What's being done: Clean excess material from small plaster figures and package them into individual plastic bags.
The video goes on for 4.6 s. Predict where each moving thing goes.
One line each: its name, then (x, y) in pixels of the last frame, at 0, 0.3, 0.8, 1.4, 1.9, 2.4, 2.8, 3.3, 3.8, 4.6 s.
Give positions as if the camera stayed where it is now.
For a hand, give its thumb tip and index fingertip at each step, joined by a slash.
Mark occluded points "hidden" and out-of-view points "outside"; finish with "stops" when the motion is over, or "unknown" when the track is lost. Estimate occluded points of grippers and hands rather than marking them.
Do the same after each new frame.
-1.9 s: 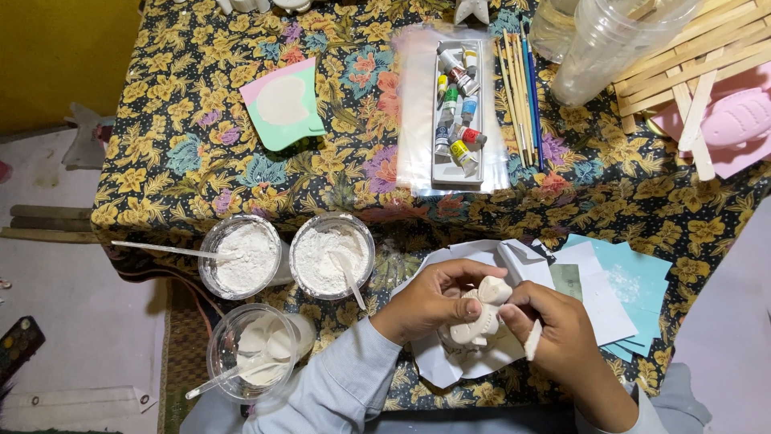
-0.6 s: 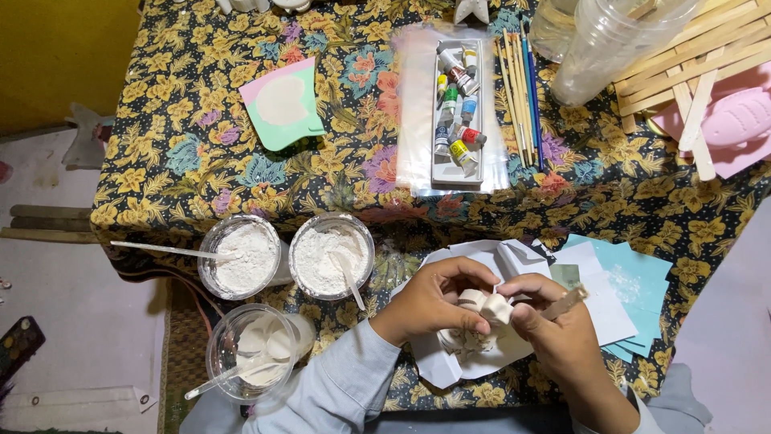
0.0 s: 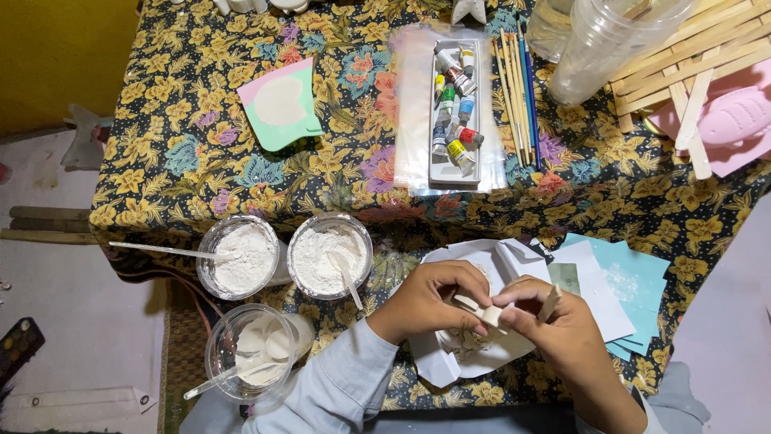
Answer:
white plaster fish figure: (481, 311) (484, 304) (481, 294) (466, 311) (465, 312) (455, 290) (460, 293) (463, 293) (465, 288) (470, 288)
wooden craft stick: (549, 305) (560, 285) (559, 286) (551, 339) (546, 335) (546, 297) (536, 307) (527, 325) (517, 337) (524, 328)
left hand: (484, 331)/(487, 305) (486, 327)/(486, 286) (489, 319)/(482, 261) (463, 313)/(470, 290) (465, 316)/(467, 294) (449, 296)/(445, 260) (452, 302)/(453, 254) (461, 305)/(457, 262) (471, 313)/(460, 246) (481, 306)/(462, 262)
right hand: (500, 310)/(494, 304) (518, 284)/(506, 297) (513, 289)/(506, 284) (530, 330)/(474, 321) (525, 320)/(481, 320) (503, 291)/(496, 287) (522, 298)/(496, 265) (520, 311)/(482, 271) (498, 310)/(475, 274) (502, 295)/(502, 251)

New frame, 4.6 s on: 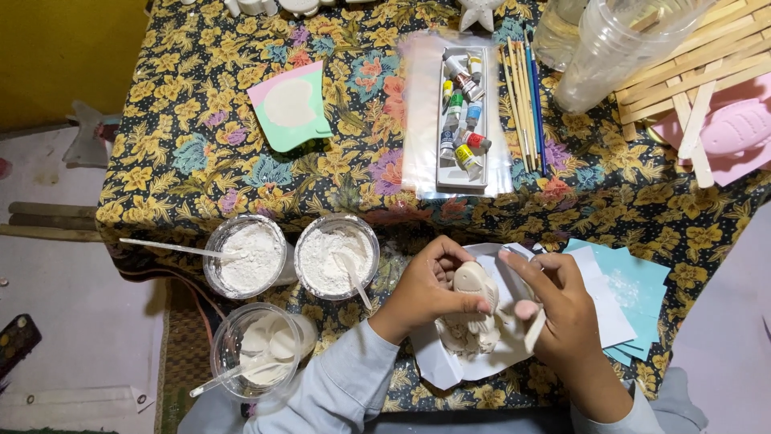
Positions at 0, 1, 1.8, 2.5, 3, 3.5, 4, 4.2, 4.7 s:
white plaster fish figure: (475, 291) (454, 255) (424, 255) (330, 82) (342, 46) (341, 42) (292, 14) (289, 11) outside
wooden craft stick: (534, 329) hidden (453, 291) (477, 344) stops
left hand: (486, 309)/(466, 265) (435, 244)/(449, 229) (383, 274)/(393, 235) (394, 275)/(408, 264) (432, 305)/(441, 295) (435, 307)/(442, 303) (447, 313)/(462, 297) (454, 302)/(465, 288) (442, 297)/(445, 294)
right hand: (507, 298)/(506, 255) (524, 270)/(518, 270) (429, 266)/(421, 251) (329, 98)/(339, 96) (339, 56)/(347, 24) (344, 43)/(347, 35) (290, 12)/outside (291, 7)/outside outside

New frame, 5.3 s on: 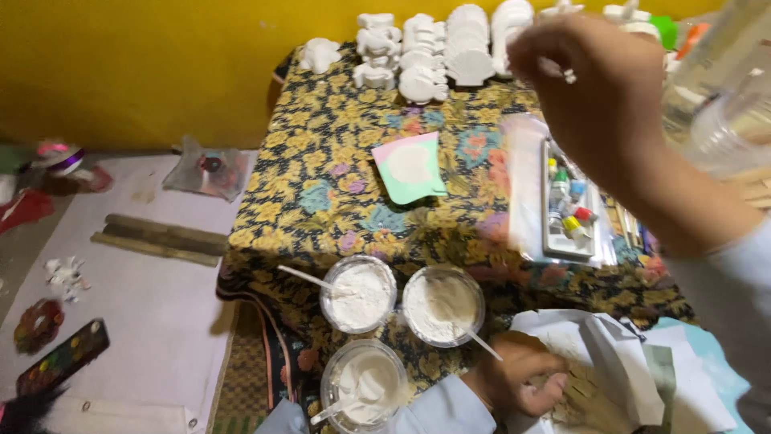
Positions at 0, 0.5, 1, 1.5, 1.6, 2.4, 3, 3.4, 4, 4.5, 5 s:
white paper tray with plaster scraps: (584, 376) (584, 376) (572, 382) (562, 369) (560, 369) (546, 353) (593, 357) stops
stack of blue and white paper sheets: (695, 376) (695, 376) (695, 376) (695, 376) (695, 376) outside outside outside outside stops
tray of paint tubes: (570, 205) (570, 205) (570, 205) (570, 205) (570, 205) (570, 205) (570, 205) (570, 205) (570, 205) (570, 205) (573, 189)
left hand: (563, 376)/(562, 371) (578, 378)/(584, 380) (526, 430)/(547, 412) (505, 383)/(514, 374) (517, 381)/(515, 367) (479, 363)/(489, 342) (522, 361)/(531, 337) (536, 357)/(535, 330) (633, 398)/(604, 328) (562, 371)/(577, 361) (526, 324)/(536, 311)
right hand: (511, 44)/(518, 55) (650, 390)/(647, 357) (629, 380)/(633, 347) (616, 382)/(624, 357) (613, 378)/(620, 353) (625, 378)/(620, 342) (661, 361)/(654, 331) (694, 372)/(688, 354) outside/(678, 385) (582, 281)/(579, 261) (547, 251)/(550, 241)

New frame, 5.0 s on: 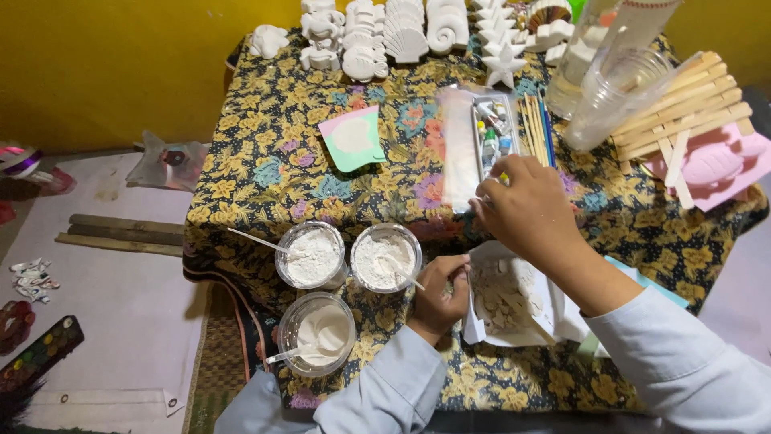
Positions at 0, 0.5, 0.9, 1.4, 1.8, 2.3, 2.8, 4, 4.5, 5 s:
wooden craft stick: (530, 309) (530, 309) (530, 309) (530, 309) (530, 309) (530, 309) (613, 325) hidden hidden hidden
white paper tray with plaster scraps: (518, 295) (518, 295) (518, 295) (518, 295) (518, 295) (520, 297) (592, 297) (585, 296) stops
clear plastic bag: hidden hidden (475, 106) (483, 228) (462, 310) (447, 302) (449, 295) (493, 349) (481, 343) (495, 329)
left hand: (462, 270)/(469, 257) (463, 268)/(472, 254) (464, 266)/(472, 252) (450, 281)/(469, 271) (461, 272)/(471, 260) (451, 276)/(461, 269) (447, 273)/(466, 272) (481, 337)/(523, 331) (504, 305)/(498, 283) (508, 305)/(504, 276)
right hand: (479, 202)/(481, 193) (472, 168)/(476, 170) (489, 127)/(497, 130) (528, 244)/(527, 252) (458, 371)/(457, 352) (564, 304)/(577, 282) (672, 310)/(667, 292) (564, 315)/(565, 269) (530, 307)/(526, 287) (500, 85)/(504, 57)

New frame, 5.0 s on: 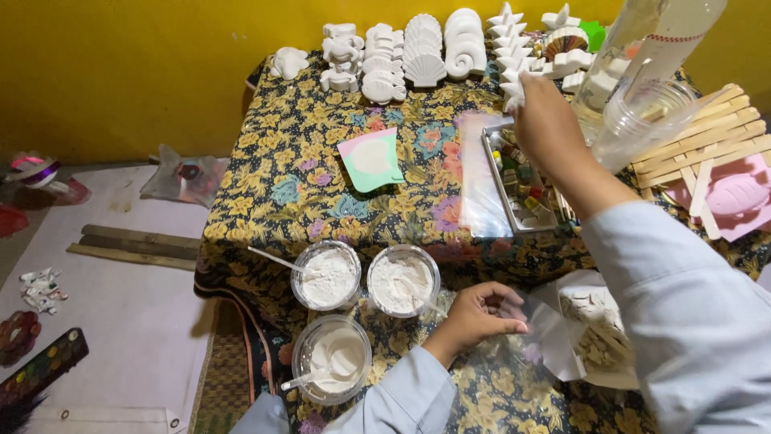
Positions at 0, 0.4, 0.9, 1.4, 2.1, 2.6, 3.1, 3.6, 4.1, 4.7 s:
white plaster starfish: (518, 89) (518, 87) (516, 94) (492, 88) (615, 312) (581, 311) (570, 313) (568, 319) (552, 323) (543, 314)
left hand: (526, 331)/(521, 300) (532, 329)/(528, 304) (532, 329)/(527, 304) (530, 330)/(528, 303) (528, 324)/(522, 298) (527, 329)/(526, 302) (528, 335)/(528, 303) (528, 336)/(528, 304) (526, 337)/(532, 303) (529, 328)/(526, 282)
right hand: (518, 109)/(522, 83) (531, 81)/(531, 64) (532, 104)/(529, 80) (484, 103)/(500, 81) (630, 319)/(623, 297) (592, 315)/(599, 300) (579, 320)/(586, 304) (578, 327)/(582, 308) (559, 330)/(562, 310) (545, 316)/(551, 298)

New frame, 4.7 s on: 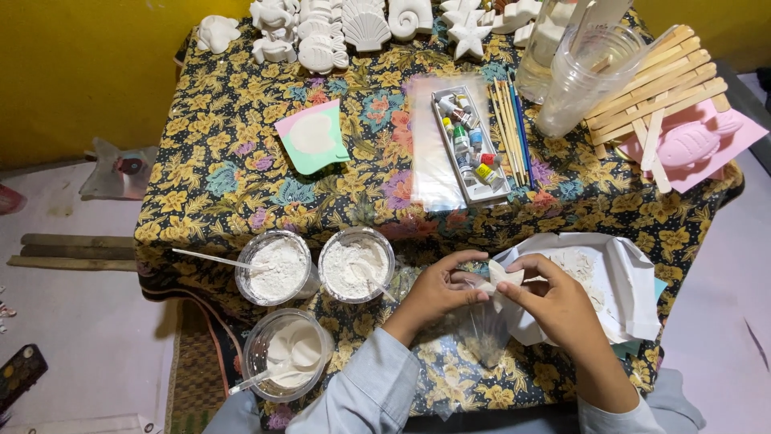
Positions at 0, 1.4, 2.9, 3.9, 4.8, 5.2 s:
clear plastic bag: (482, 323) (476, 325) (467, 317) (479, 324) (506, 260) (515, 272)
white plaster starfish: (501, 285) (501, 294) (472, 282) (489, 302) (502, 303) (499, 299)
left hand: (486, 300)/(483, 254) (474, 272)/(473, 276) (453, 255)/(446, 260) (458, 269)/(456, 274) (472, 321)/(505, 285) (488, 300)/(497, 292)
right hand: (500, 288)/(507, 268) (508, 295)/(508, 273) (501, 289)/(499, 278) (538, 300)/(522, 296) (549, 174)/(545, 181) (535, 255)/(571, 203)

